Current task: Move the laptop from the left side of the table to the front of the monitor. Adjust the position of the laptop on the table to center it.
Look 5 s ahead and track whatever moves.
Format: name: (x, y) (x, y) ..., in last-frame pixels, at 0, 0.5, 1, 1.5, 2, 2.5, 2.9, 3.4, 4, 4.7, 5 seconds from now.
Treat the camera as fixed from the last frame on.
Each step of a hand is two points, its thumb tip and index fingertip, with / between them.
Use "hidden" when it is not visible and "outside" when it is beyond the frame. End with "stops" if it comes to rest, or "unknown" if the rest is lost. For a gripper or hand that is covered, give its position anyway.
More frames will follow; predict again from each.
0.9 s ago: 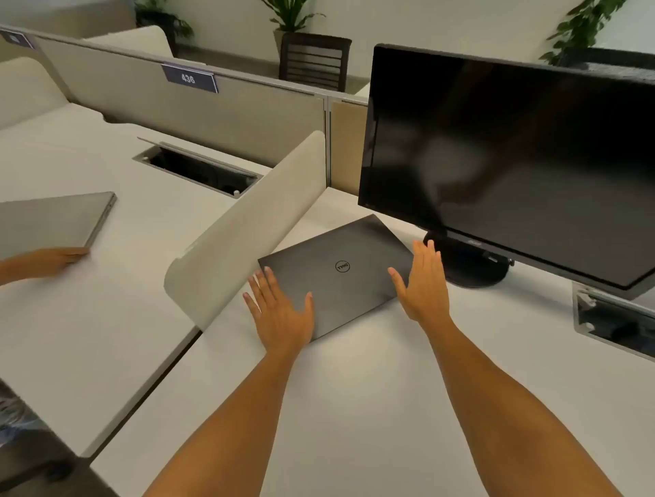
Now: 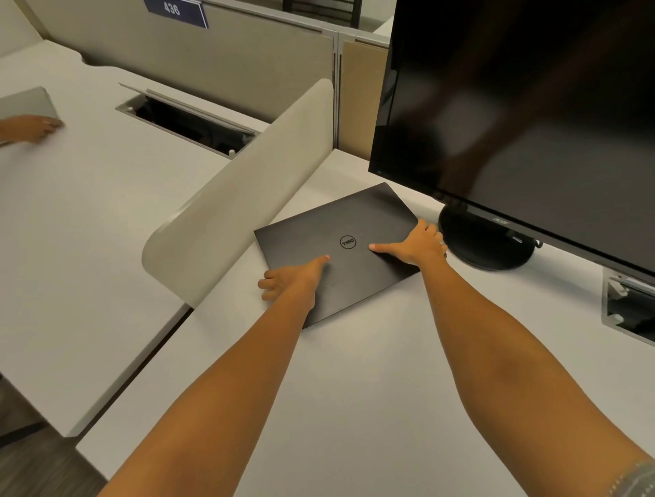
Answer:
dark gray Dell laptop: (344, 250) (346, 262) (360, 313) (418, 391) (474, 457) (481, 468) (477, 460) (477, 460) (478, 465) stops
left hand: (327, 256)/(275, 277) (318, 272)/(252, 271) (327, 328)/(275, 315) (383, 410)/(324, 371) (436, 472)/(376, 399) (442, 492)/(381, 376) outside/(450, 431) outside/(450, 432) outside/(451, 429) (408, 427)/(381, 366) (401, 422)/(376, 367)
right hand: (373, 245)/(422, 222) (385, 246)/(433, 243) (422, 289)/(440, 299) (502, 384)/(508, 391) (572, 482)/outside (588, 468)/(635, 478) (516, 421)/(549, 371) (520, 424)/(563, 390) (530, 443)/(583, 419) outside outside

